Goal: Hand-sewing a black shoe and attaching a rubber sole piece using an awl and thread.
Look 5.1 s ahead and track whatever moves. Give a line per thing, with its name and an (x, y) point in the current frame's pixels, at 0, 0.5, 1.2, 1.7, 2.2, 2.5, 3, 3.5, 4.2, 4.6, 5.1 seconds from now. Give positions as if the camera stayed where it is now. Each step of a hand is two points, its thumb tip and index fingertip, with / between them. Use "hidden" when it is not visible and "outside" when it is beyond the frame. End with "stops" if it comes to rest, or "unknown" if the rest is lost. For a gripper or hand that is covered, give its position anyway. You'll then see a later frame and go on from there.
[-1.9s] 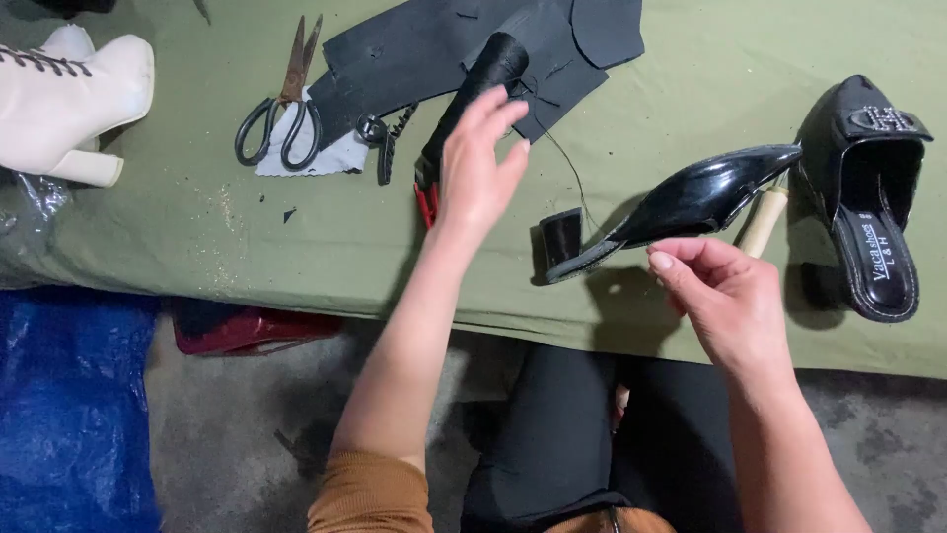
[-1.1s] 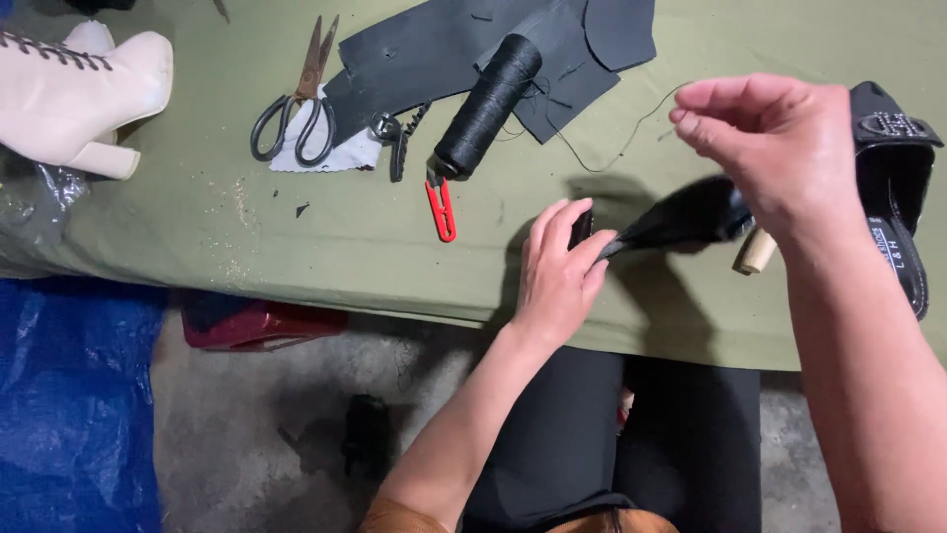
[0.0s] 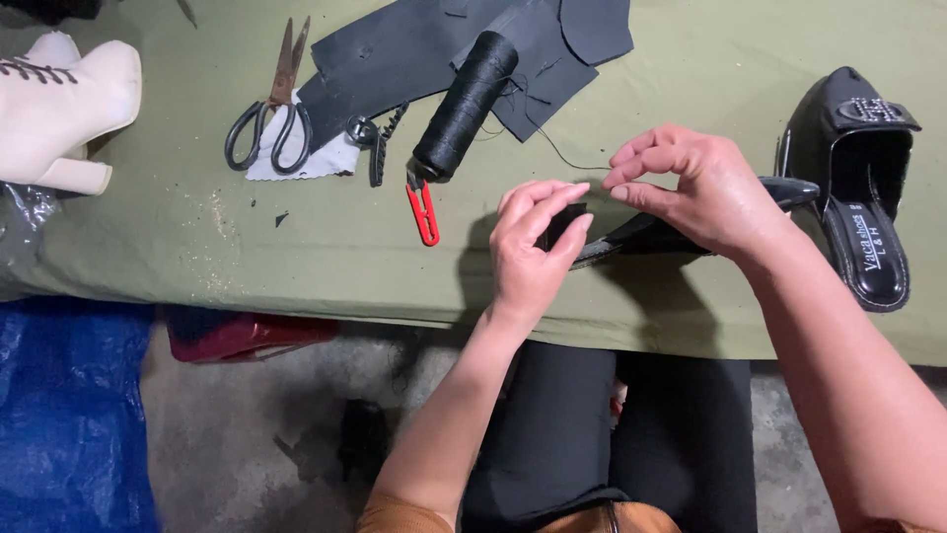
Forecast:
black heeled mule shoe: (658, 234) (654, 245) (686, 221) (684, 220) (681, 199) (676, 186) stops
wooden-handled awl: (783, 166) (783, 166) (783, 166) (782, 227) (794, 300) (714, 285) (677, 246) (669, 235) (661, 210) (666, 208) (672, 211)
black thread strand: (574, 166) (579, 166) (612, 172) (608, 170) (603, 170) (559, 148) stops
left hand: (585, 212)/(582, 186) (604, 209)/(610, 205) (599, 215)/(609, 220) (594, 224)/(604, 232) (600, 203)/(610, 206) (605, 173)/(610, 168) (604, 162)/(607, 157) (604, 166)/(610, 162) stops
right hand: (615, 195)/(609, 187) (604, 210)/(601, 201) (759, 256)/(780, 237) (746, 246)/(788, 241) (778, 332)/(770, 299) (707, 301)/(702, 267) (674, 260)/(670, 228) (662, 257)/(666, 226) (701, 245)/(664, 218) (688, 247)/(667, 216) (688, 249)/(669, 215)

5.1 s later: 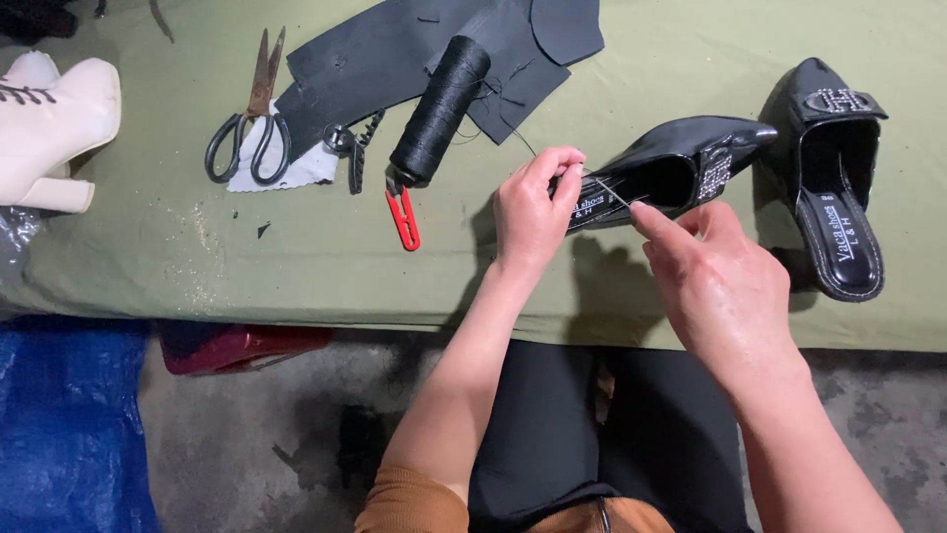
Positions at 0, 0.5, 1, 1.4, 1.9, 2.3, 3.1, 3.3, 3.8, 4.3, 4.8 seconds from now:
wooden-handled awl: (630, 209) (628, 228) (631, 239) stops
black thread strand: (528, 145) (532, 148) (584, 165) (592, 169) (560, 162) (556, 161) (591, 178) (592, 180) (593, 178) (592, 180) (598, 172)
left hand: (571, 167)/(579, 163) (574, 173)/(580, 169) (571, 163)/(577, 156) (573, 158)/(584, 159) (571, 188)/(574, 182) (570, 190)/(572, 182) (589, 184)/(596, 175) (593, 181)/(597, 170) (590, 182)/(598, 173) (588, 184)/(599, 175) (581, 191)/(596, 180)
right hand: (658, 244)/(638, 211) (634, 247)/(634, 211) (631, 258)/(638, 223) (631, 264)/(637, 226) (631, 261)/(636, 234) (622, 262)/(631, 226) stops

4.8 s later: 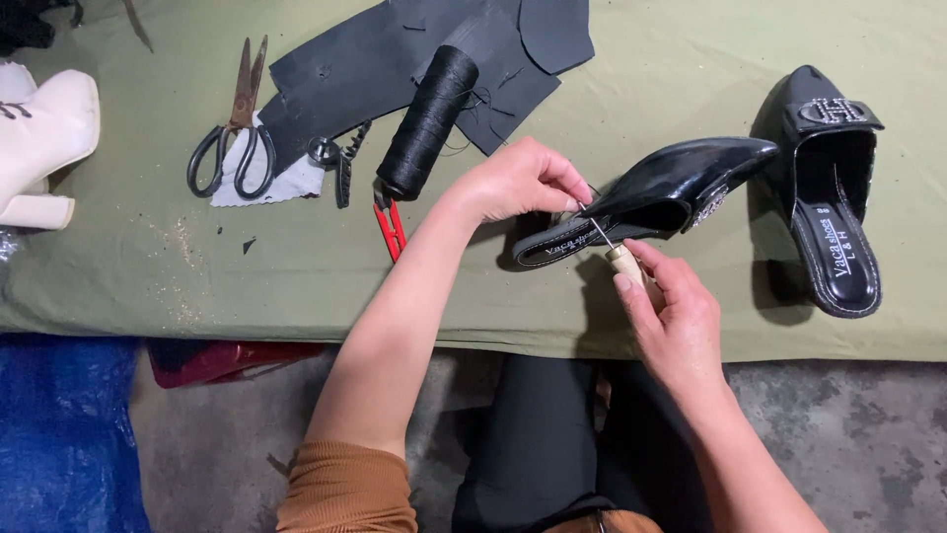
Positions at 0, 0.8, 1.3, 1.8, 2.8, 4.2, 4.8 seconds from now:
black thread strand: (590, 188) (582, 181) (578, 179) (559, 178) stops
left hand: (574, 208)/(589, 196) (572, 208)/(578, 201) (566, 206)/(572, 208) (569, 214)/(575, 215) (579, 231)/(577, 215) stops
right hand: (620, 280)/(629, 244) (622, 279)/(631, 244) (617, 279)/(629, 246) (621, 280)/(623, 242) (618, 290)/(622, 250) (626, 296)/(630, 257) (629, 302)/(631, 263)

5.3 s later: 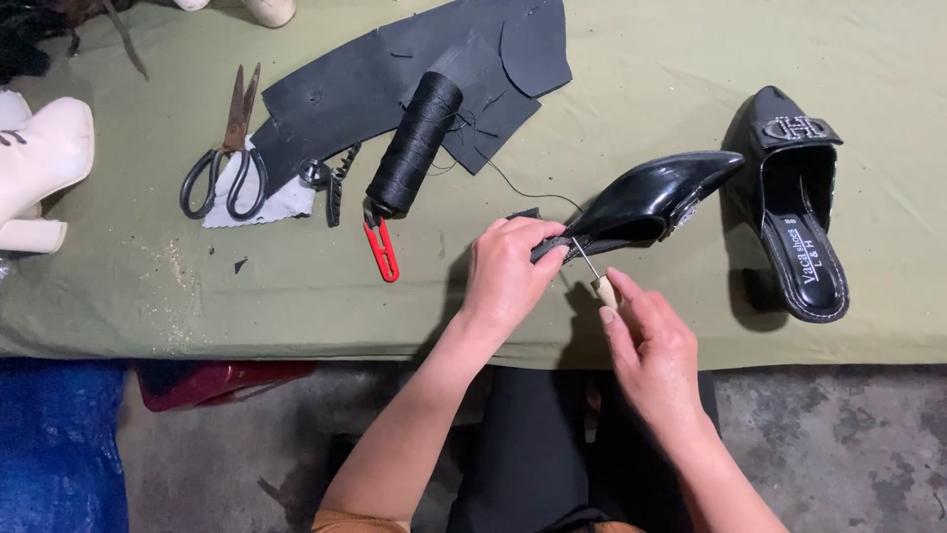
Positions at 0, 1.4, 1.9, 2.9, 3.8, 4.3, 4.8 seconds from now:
black heeled mule shoe: (621, 212) (615, 189) (612, 188) (611, 190) (615, 197) stops
wooden-handled awl: (604, 286) (606, 265) stops
black thread strand: (536, 195) (527, 185) (525, 185) (522, 187) (543, 191) (557, 191) (569, 200)
left hand: (560, 248)/(562, 230) (556, 229)/(556, 219) (554, 226)/(558, 216) (555, 229)/(555, 213) (560, 241)/(571, 213) (551, 220)/(571, 215) (557, 224)/(569, 213)
right hand: (606, 313)/(608, 276) (612, 290)/(613, 252) (609, 294)/(610, 257) (614, 290)/(613, 252) stops

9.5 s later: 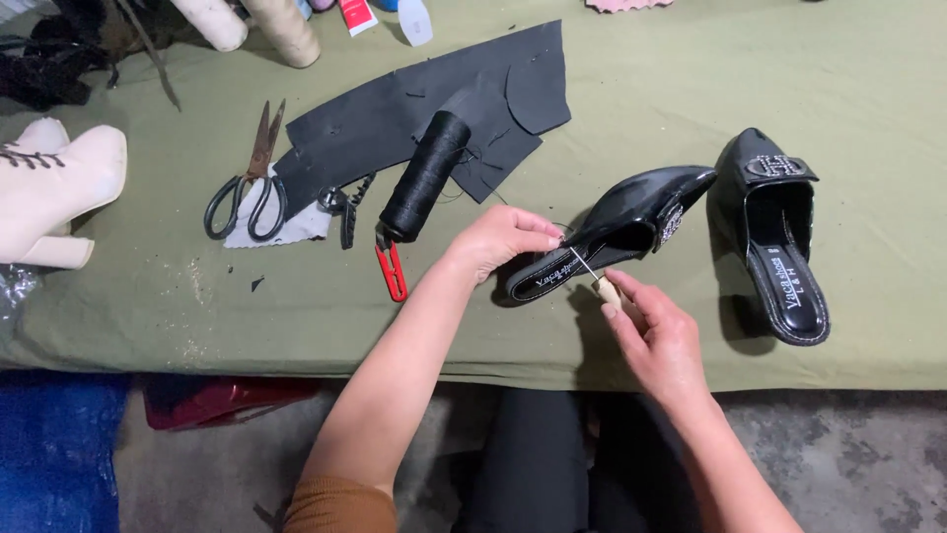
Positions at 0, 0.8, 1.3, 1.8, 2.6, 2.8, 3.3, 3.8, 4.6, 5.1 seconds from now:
black thread strand: (562, 227) (559, 222) (558, 221) (537, 219) stops
left hand: (558, 243)/(559, 231) (558, 244)/(558, 234) (554, 245)/(556, 235) (554, 253)/(559, 246) (559, 263)/(560, 245) (559, 262)/(560, 246) (558, 262)/(560, 245) (554, 267)/(558, 248) (555, 277)/(555, 242) (556, 277)/(556, 242)

